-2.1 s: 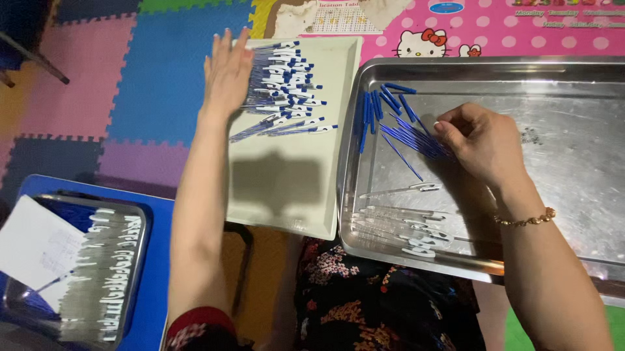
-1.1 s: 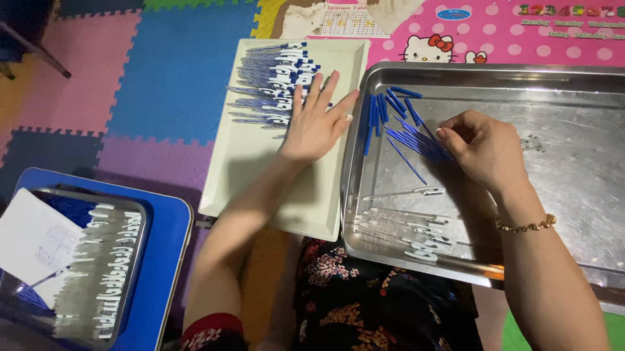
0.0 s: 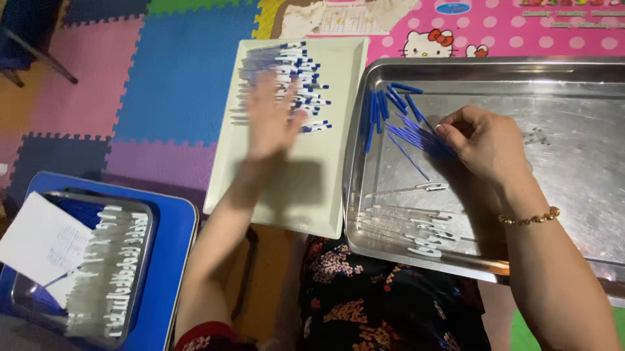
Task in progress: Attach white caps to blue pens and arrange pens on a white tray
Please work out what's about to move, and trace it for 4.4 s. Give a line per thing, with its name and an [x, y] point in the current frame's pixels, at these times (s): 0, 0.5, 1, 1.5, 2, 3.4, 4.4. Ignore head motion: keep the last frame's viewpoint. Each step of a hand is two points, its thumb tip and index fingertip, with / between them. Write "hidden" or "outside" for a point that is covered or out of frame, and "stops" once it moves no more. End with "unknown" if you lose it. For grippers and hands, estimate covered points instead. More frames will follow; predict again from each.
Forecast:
clear pen barrel with white clip: [408, 189] [408, 189] [408, 189] hidden hidden [428, 153] [417, 134]
left hand: [306, 109]/[297, 78] [332, 109]/[334, 86] [311, 125]/[319, 103] [271, 130]/[264, 133] [393, 106]/[394, 101] [422, 163]/[434, 142] [411, 143]/[420, 126]
right hand: [441, 128]/[446, 129] [444, 127]/[447, 128] [451, 127]/[454, 121] [406, 156]/[411, 154] [412, 163]/[412, 150] [497, 128]/[504, 125] [452, 116]/[454, 105]

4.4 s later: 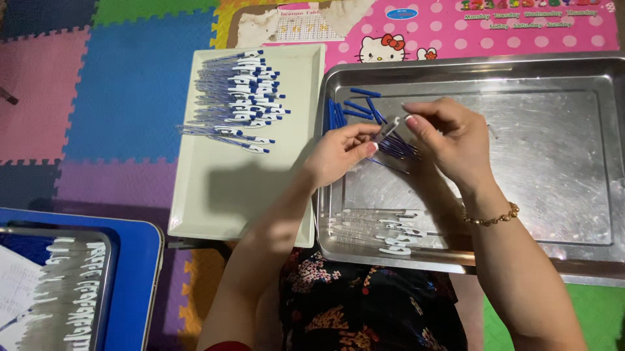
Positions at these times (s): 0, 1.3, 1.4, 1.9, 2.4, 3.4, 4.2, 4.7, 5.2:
clear pen barrel with white clip: [379, 137] [378, 142] [379, 141] [350, 116] [357, 118] [367, 130] [374, 137] [374, 140] [373, 144]
blue pen plunger tube: [375, 110] [375, 110] [375, 110] [381, 109] [388, 107] [412, 110] [408, 114] [397, 123] [394, 130]
left hand: [373, 147]/[381, 130] [374, 154]/[380, 137] [374, 154]/[381, 137] [351, 124]/[351, 109] [355, 129]/[355, 112] [366, 140]/[367, 123] [375, 152]/[376, 133] stops
right hand: [408, 119]/[409, 108] [435, 108]/[486, 72] [429, 109]/[475, 75] [373, 124]/[373, 107] [399, 117]/[396, 106] [402, 125]/[406, 112] [411, 111]/[421, 99] [403, 114]/[409, 113] [396, 127]/[402, 122]

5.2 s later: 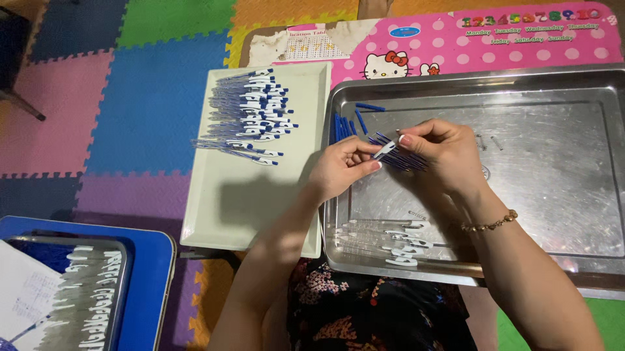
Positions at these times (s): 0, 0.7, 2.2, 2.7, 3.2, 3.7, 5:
clear pen barrel with white clip: [377, 155] [380, 157] [238, 114] hidden hidden hidden hidden
left hand: [378, 165]/[379, 149] [381, 165]/[381, 150] [223, 122]/[225, 113] [207, 121]/[197, 110] [266, 115]/[260, 93] [362, 113]/[366, 109] [385, 221]/[371, 209]

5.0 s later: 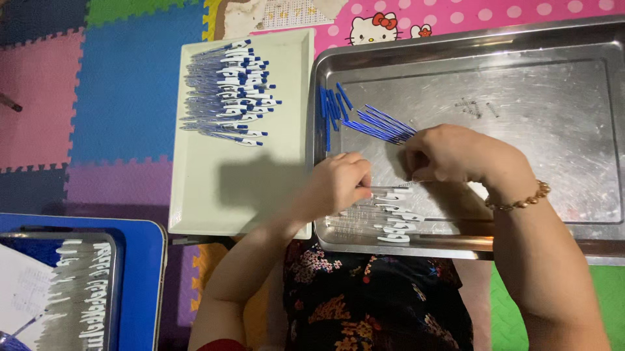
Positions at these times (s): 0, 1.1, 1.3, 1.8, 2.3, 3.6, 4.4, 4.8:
clear pen barrel with white clip: [381, 188] [382, 119] stops
thin blue ink refill: hidden hidden hidden hidden hidden [440, 70] [427, 79] [384, 113]
blue pen plunger tube: hidden [441, 95] [432, 101] [424, 105] hidden [410, 169] stops
left hand: [376, 198]/[362, 186] [372, 141]/[380, 110] [373, 142]/[381, 111] [371, 141]/[378, 111] [373, 141]/[379, 111] [372, 138]/[380, 113] [371, 139]/[381, 113] [372, 137]/[377, 109]
right hand: [414, 180]/[412, 168] [410, 93]/[421, 82] [403, 99]/[413, 86] [397, 96]/[403, 90] [449, 69]/[415, 84] [428, 79]/[485, 35] [440, 69]/[471, 52] [397, 99]/[406, 87]

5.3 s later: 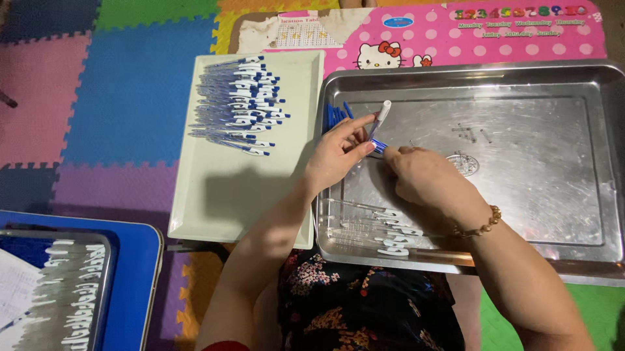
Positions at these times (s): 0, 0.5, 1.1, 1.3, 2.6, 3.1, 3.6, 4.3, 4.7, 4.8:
clear pen barrel with white clip: [376, 125] [384, 140] [384, 144] stops
blue pen plunger tube: [419, 151] [428, 109] [420, 113] [418, 114] [416, 113] [415, 116] [421, 116] [414, 116] [417, 116] [420, 116]
left hand: [372, 146]/[374, 119] [376, 156]/[386, 133] [375, 157]/[389, 134] [374, 157]/[386, 134] [365, 152]/[381, 139] stops
right hand: [403, 183]/[394, 165] [437, 106]/[451, 99] [423, 112]/[432, 97] [416, 115]/[424, 100] [421, 115]/[426, 100] [421, 115]/[425, 102] [436, 104]/[444, 102] [421, 109]/[427, 111] [421, 114]/[425, 111] [425, 110]/[427, 104]

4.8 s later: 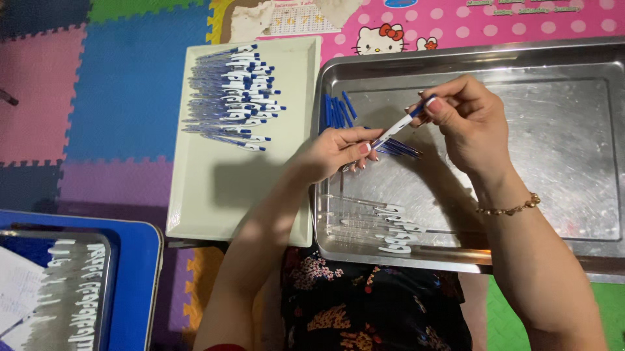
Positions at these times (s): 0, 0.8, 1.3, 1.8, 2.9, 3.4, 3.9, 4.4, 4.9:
clear pen barrel with white clip: [380, 140] [380, 138] [373, 140] [370, 133] [373, 140] [373, 139] [372, 141] [372, 142] [364, 132]
blue pen plunger tube: [422, 107] [421, 106] [407, 115] [407, 102] [403, 118] [403, 118] [405, 113] [404, 115] [398, 99]
left hand: [368, 148]/[383, 132] [368, 147]/[384, 132] [371, 145]/[382, 140] [371, 142]/[379, 129] [372, 140]/[388, 142] [373, 140]/[388, 143] [371, 140]/[387, 145] [372, 141]/[387, 144] [365, 136]/[381, 131]
right hand: [427, 101]/[429, 94] [428, 98]/[434, 87] [413, 106]/[419, 104] [396, 112]/[408, 108] [407, 107]/[415, 111] [404, 107]/[415, 115] [406, 111]/[402, 107] [404, 111]/[401, 111] [407, 108]/[408, 100]

